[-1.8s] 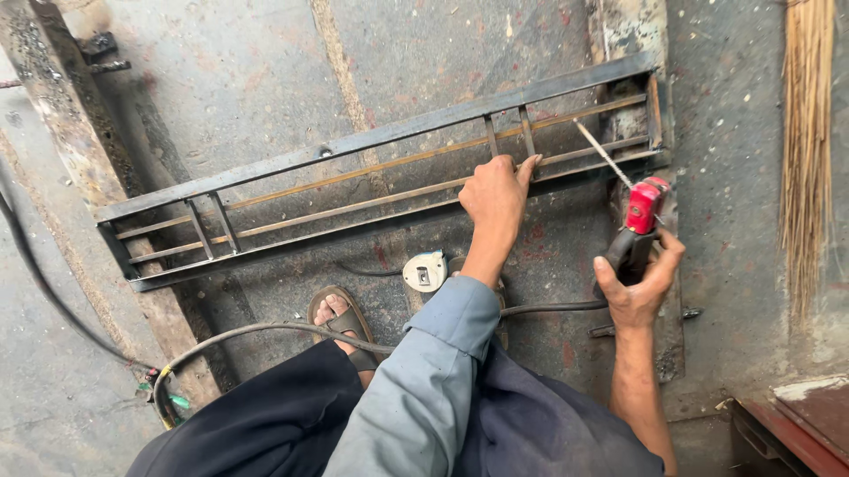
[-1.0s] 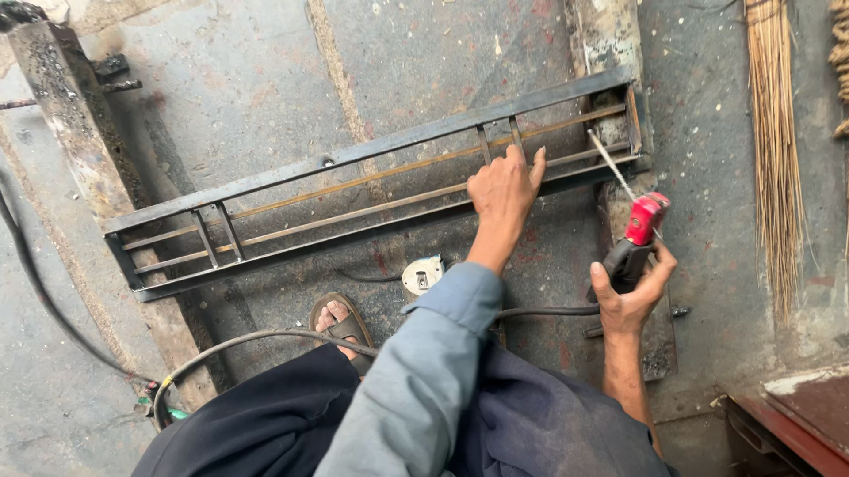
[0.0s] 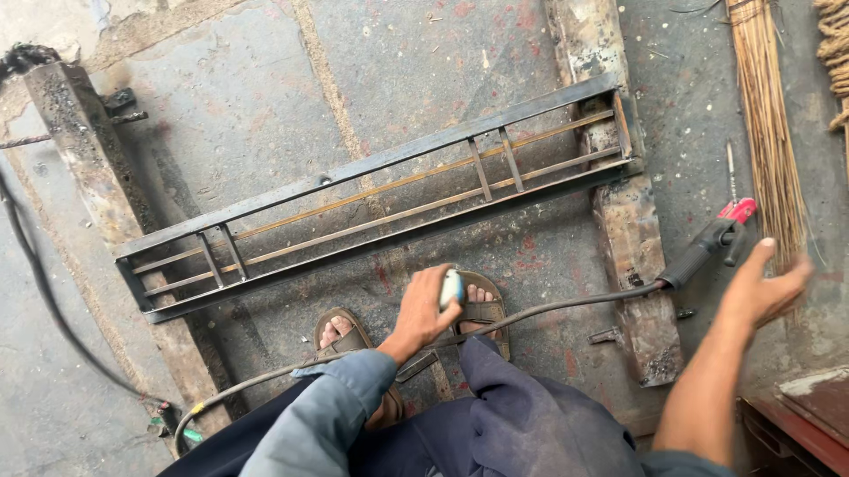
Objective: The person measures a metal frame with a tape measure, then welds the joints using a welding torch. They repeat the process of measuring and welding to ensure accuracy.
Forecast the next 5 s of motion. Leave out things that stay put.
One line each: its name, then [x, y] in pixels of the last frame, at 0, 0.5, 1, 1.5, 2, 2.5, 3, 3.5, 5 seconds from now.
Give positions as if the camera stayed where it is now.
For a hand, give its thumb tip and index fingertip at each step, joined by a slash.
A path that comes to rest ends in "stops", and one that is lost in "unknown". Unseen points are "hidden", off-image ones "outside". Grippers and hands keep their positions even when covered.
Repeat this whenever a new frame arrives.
white tape measure: [450, 289] [443, 216] [384, 177] [397, 156] [402, 147] [401, 147] [406, 150] [402, 146] [399, 146]
short metal crossbar: [511, 159] [511, 159] [511, 159] [511, 159] [511, 159] [511, 159] [523, 142] stops
left hand: [459, 300]/[448, 263] [453, 220]/[459, 192] [396, 163]/[387, 165] [406, 141]/[396, 152] [411, 130]/[399, 138] [411, 128]/[401, 134] stops
right hand: [753, 243]/[765, 248] [507, 196]/[508, 194] [523, 131]/[533, 121] [518, 130]/[526, 121] [523, 128]/[530, 122] [523, 133]/[528, 127] [506, 140]/[519, 128] [502, 140]/[514, 129] [509, 141]/[512, 138]

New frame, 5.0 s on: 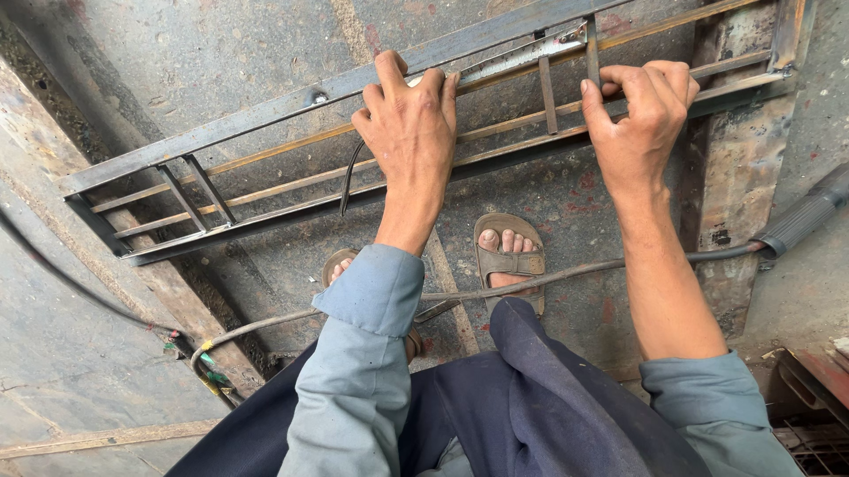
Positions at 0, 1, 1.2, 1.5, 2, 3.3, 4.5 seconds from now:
white tape measure: [418, 86] [420, 86] [419, 87] [419, 86] [420, 87] hidden [435, 295]
short metal crossbar: [592, 64] [592, 63] [592, 64] [593, 62] [593, 62] [585, 64] [580, 50]
left hand: [454, 76]/[436, 85] [455, 77]/[438, 81] [455, 77]/[438, 82] [455, 77]/[438, 81] [454, 78]/[439, 80] [560, 129]/[553, 117] [601, 94]/[580, 53]
right hand: [591, 93]/[598, 90] [593, 93]/[599, 89] [594, 93]/[598, 90] [595, 94]/[599, 89] [595, 92]/[600, 91] [586, 88]/[605, 77] [589, 76]/[610, 71]

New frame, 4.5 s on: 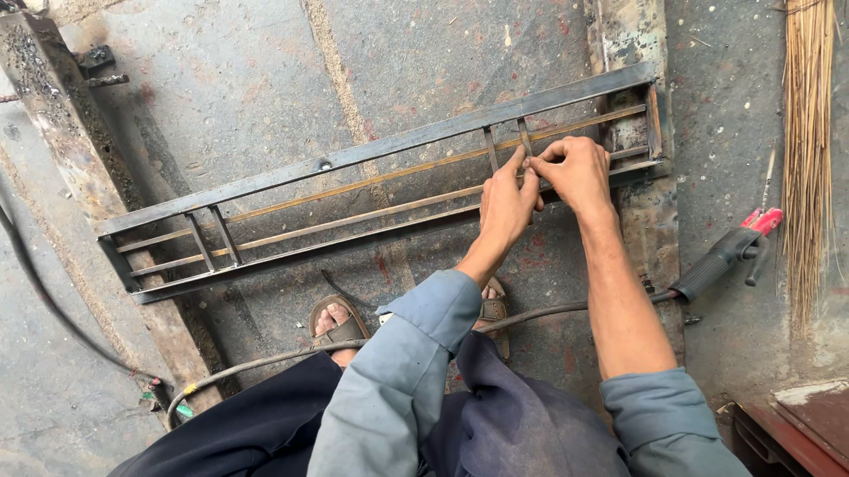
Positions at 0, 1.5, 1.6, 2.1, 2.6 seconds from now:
left hand: [530, 169]/[517, 143] [535, 140]/[531, 147] stops
right hand: [528, 161]/[544, 158] [534, 159]/[544, 159] [534, 159]/[544, 159] [532, 161]/[542, 161] [579, 180]/[593, 165]

